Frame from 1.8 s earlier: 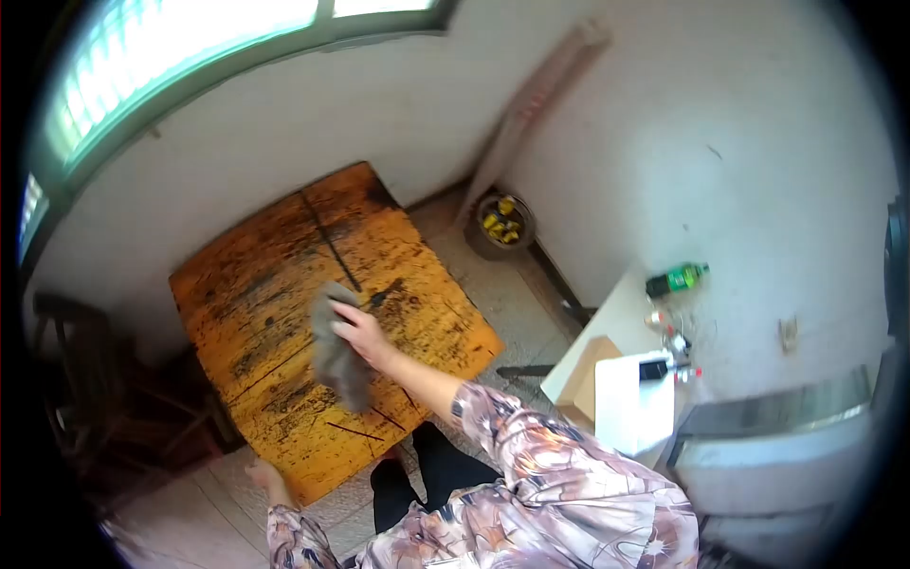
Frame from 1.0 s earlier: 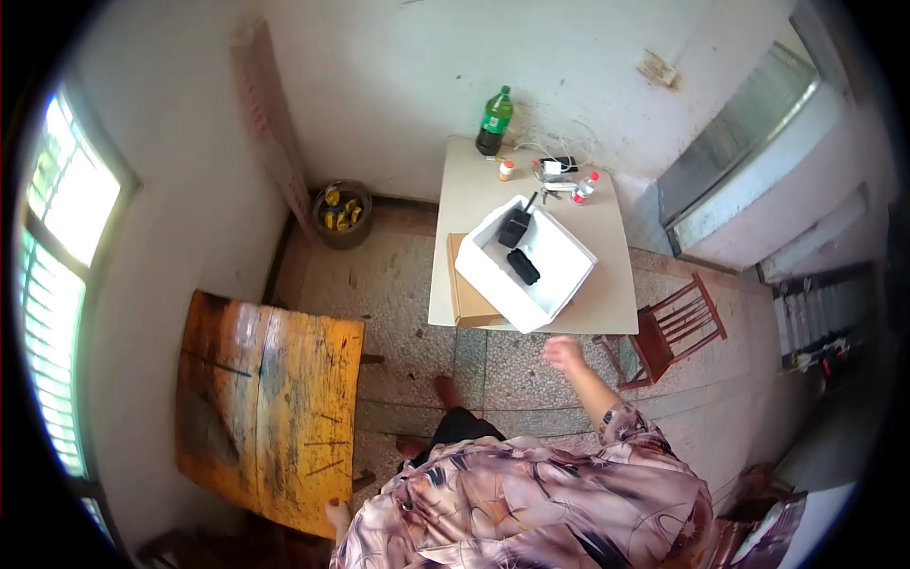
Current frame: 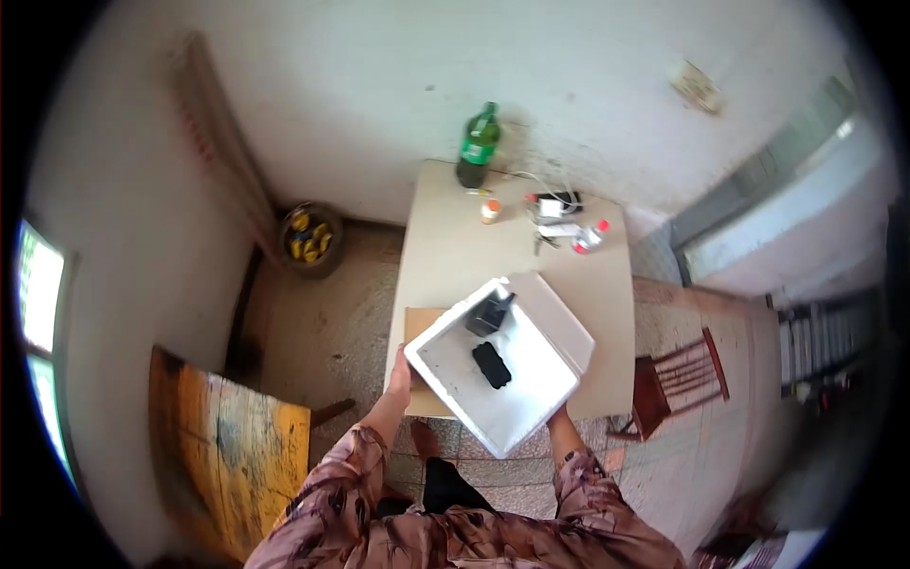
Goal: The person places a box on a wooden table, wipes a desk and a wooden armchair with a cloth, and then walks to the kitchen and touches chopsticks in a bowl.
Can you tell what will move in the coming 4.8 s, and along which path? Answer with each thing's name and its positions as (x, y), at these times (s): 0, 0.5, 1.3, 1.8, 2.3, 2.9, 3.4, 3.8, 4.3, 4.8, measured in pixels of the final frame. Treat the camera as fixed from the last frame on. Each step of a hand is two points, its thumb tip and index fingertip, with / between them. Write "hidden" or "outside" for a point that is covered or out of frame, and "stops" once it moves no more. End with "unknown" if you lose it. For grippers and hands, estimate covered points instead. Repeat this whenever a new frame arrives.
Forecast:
grey-brown cloth: (178, 491) (178, 491) (178, 491) (178, 491) (178, 491) (178, 491) (178, 491) (178, 491) (178, 491) (159, 457)
white foam box with lid: (496, 364) (494, 369) (235, 471) (169, 474) (167, 463) (169, 467) (155, 482) (166, 480) (150, 472) (155, 449)
flat brown cardboard box: (424, 363) (411, 381) (219, 511) (223, 528) (220, 521) (212, 526) (203, 531) (191, 530) (176, 503) (182, 490)
left hand: (401, 344)/(420, 348) (394, 375)/(394, 377) (212, 534)/(218, 518) (184, 548)/(191, 535) (221, 538)/(225, 541) (214, 542)/(207, 541) (218, 554)/(221, 556) (206, 555)/(211, 550) (198, 527)/(198, 521) (167, 506)/(152, 496)
right hand: (553, 365)/(540, 359) (558, 377)/(543, 373) (273, 416)/(266, 422) (173, 404)/(175, 408) (316, 451)/(319, 457) (377, 445)/(377, 444) (111, 394)/(130, 398) (140, 403)/(140, 394) (140, 403)/(135, 382) (142, 368)/(140, 353)

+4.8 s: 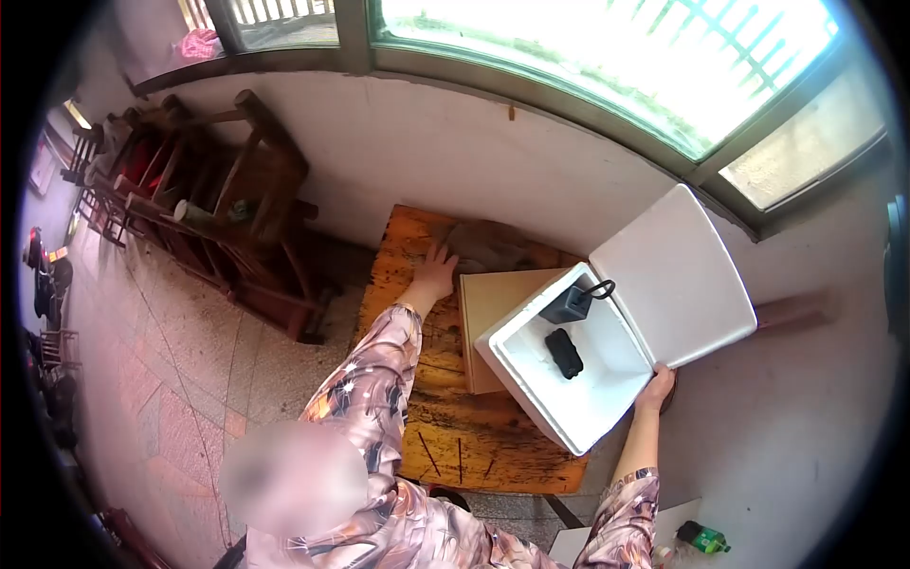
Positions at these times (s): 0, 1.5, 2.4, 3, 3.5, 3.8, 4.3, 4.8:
grey-brown cloth: (483, 246) (426, 405) (425, 435) (393, 381) (416, 433) (479, 463) (584, 554) (556, 542)
white foam box with lid: (569, 356) (577, 352) (557, 294) stops
left hand: (444, 281)/(454, 255) (483, 464)/(482, 447) (480, 437)/(459, 405) (412, 377)/(402, 347) (434, 442)/(436, 419) (533, 500)/(535, 478) (533, 525)/(533, 520) (593, 510)/(587, 503)
right hand: (658, 366)/(665, 352) (653, 357)/(643, 340) (617, 355)/(606, 345) (558, 452)/(556, 442) (496, 475)/(496, 465) (545, 488)/(536, 477) outside (584, 555)/(596, 558)

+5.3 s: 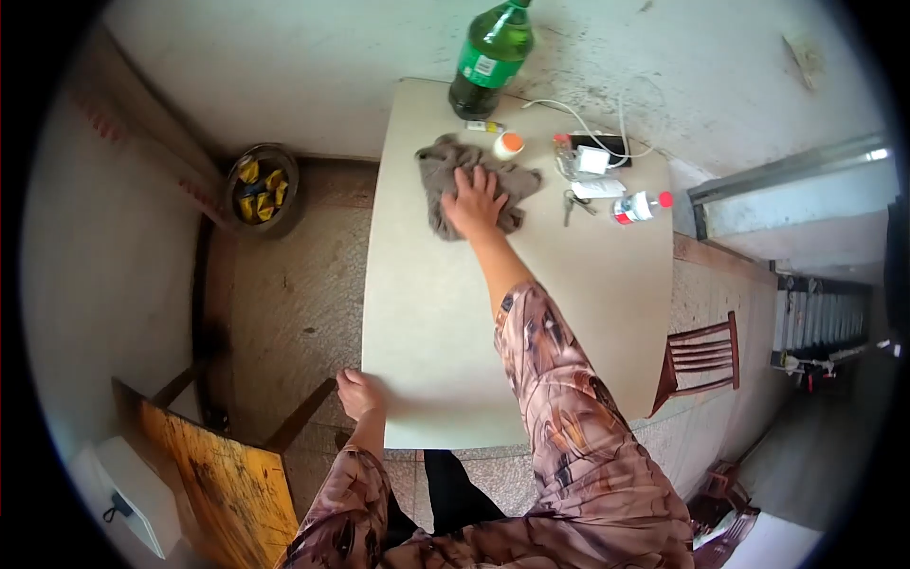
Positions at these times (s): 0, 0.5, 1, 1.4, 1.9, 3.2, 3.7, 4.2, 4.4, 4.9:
grey-brown cloth: (473, 185) (439, 284) (408, 179) (426, 229) (509, 417) (544, 332) (641, 352) (551, 346) (553, 405) (639, 335)
left hand: (350, 370)/(345, 370) (348, 370)/(348, 373) (350, 371)/(349, 373) (350, 370)/(354, 375) (352, 373)/(352, 372) (351, 373)/(351, 372) (353, 373)/(353, 373) (350, 371)/(346, 370) (341, 366)/(338, 362) (509, 281)/(508, 255)
right hand: (447, 197)/(460, 170) (412, 322)/(422, 286) (382, 197)/(390, 166) (400, 258)/(406, 229) (480, 435)/(503, 412) (521, 358)/(535, 333) (632, 346)/(648, 342) (522, 369)/(534, 347) (532, 433)/(543, 411) (626, 343)/(635, 327)

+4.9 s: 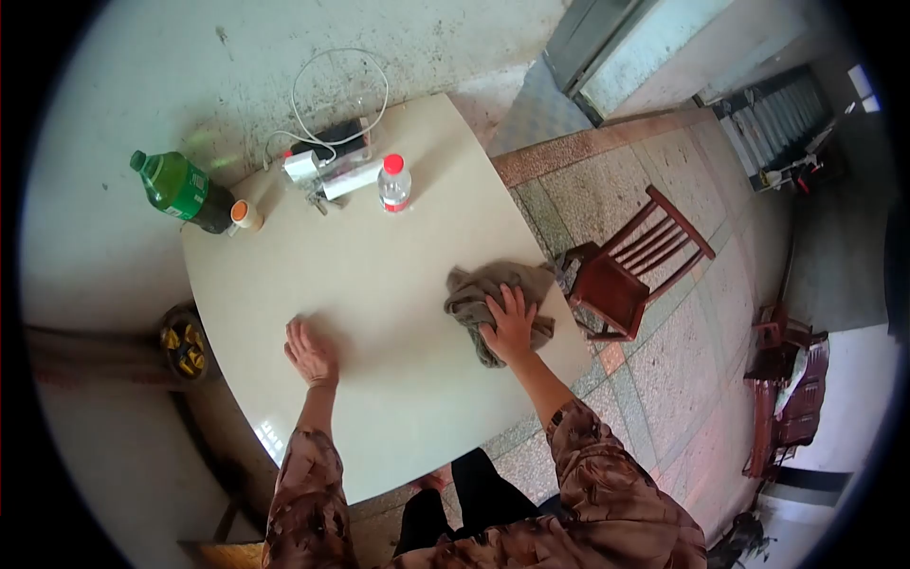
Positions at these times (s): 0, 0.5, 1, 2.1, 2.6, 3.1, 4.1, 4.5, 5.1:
grey-brown cloth: (498, 306) (436, 140) (479, 206) (506, 282) (446, 380) (521, 365) (718, 462) (748, 426) (803, 390)
left hand: (321, 340)/(302, 321) (328, 328)/(306, 311) (330, 328)/(307, 308) (331, 324)/(307, 306) (331, 325)/(306, 309) (330, 324)/(305, 307) (701, 448)/(697, 454) (741, 421)/(736, 418) (798, 405)/(796, 406)
right hand: (484, 324)/(488, 300) (423, 147)/(428, 129) (469, 218)/(480, 198) (474, 281)/(501, 264) (436, 417)/(436, 391) (500, 389)/(513, 367) (712, 467)/(720, 455) (763, 432)/(772, 417) (800, 407)/(803, 398)

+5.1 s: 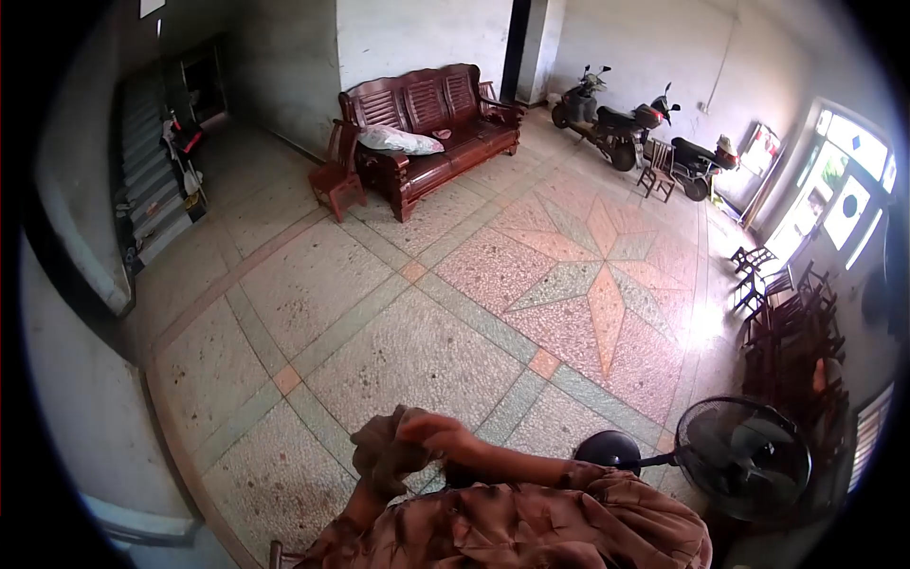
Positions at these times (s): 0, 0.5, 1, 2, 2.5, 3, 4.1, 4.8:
grey-brown cloth: (391, 450) (394, 240) (409, 178) (456, 106) (461, 89) (480, 91) (498, 124) (469, 127)
left hand: (425, 444)/(428, 438) (403, 247)/(408, 244) (421, 177)/(423, 178) (460, 104)/(459, 105) (466, 89)/(465, 90) (484, 90)/(483, 91) (503, 127)/(501, 124) (471, 132)/(472, 129)
right hand: (430, 447)/(408, 430) (464, 281)/(457, 282) (463, 225)/(460, 228) (493, 167)/(493, 170) (495, 152)/(496, 152) (507, 141)/(507, 144) (513, 143)/(515, 144) (512, 136)/(513, 137)

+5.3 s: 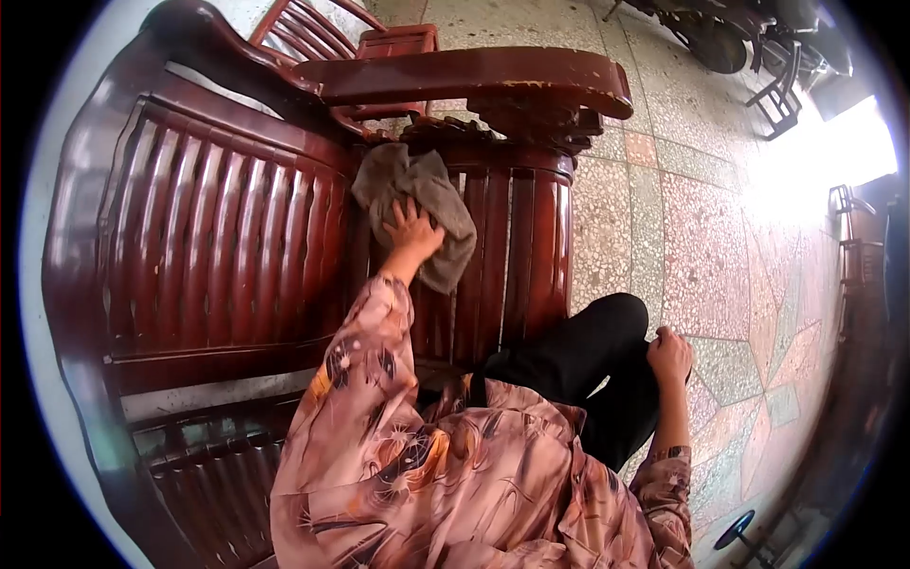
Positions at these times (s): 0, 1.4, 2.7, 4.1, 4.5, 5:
grey-brown cloth: (414, 211) (515, 173) (428, 297) (467, 250) (386, 318) (382, 269)
left hand: (442, 231)/(423, 207) (559, 191)/(548, 170) (446, 345)/(447, 316) (464, 275)/(459, 243) (402, 355)/(380, 334) (367, 271)/(360, 264)
right hand: (660, 341)/(661, 337) (655, 336)/(657, 333) (665, 345)/(665, 342) (675, 359)/(675, 356) (667, 351)/(667, 347) (663, 331)/(663, 324)

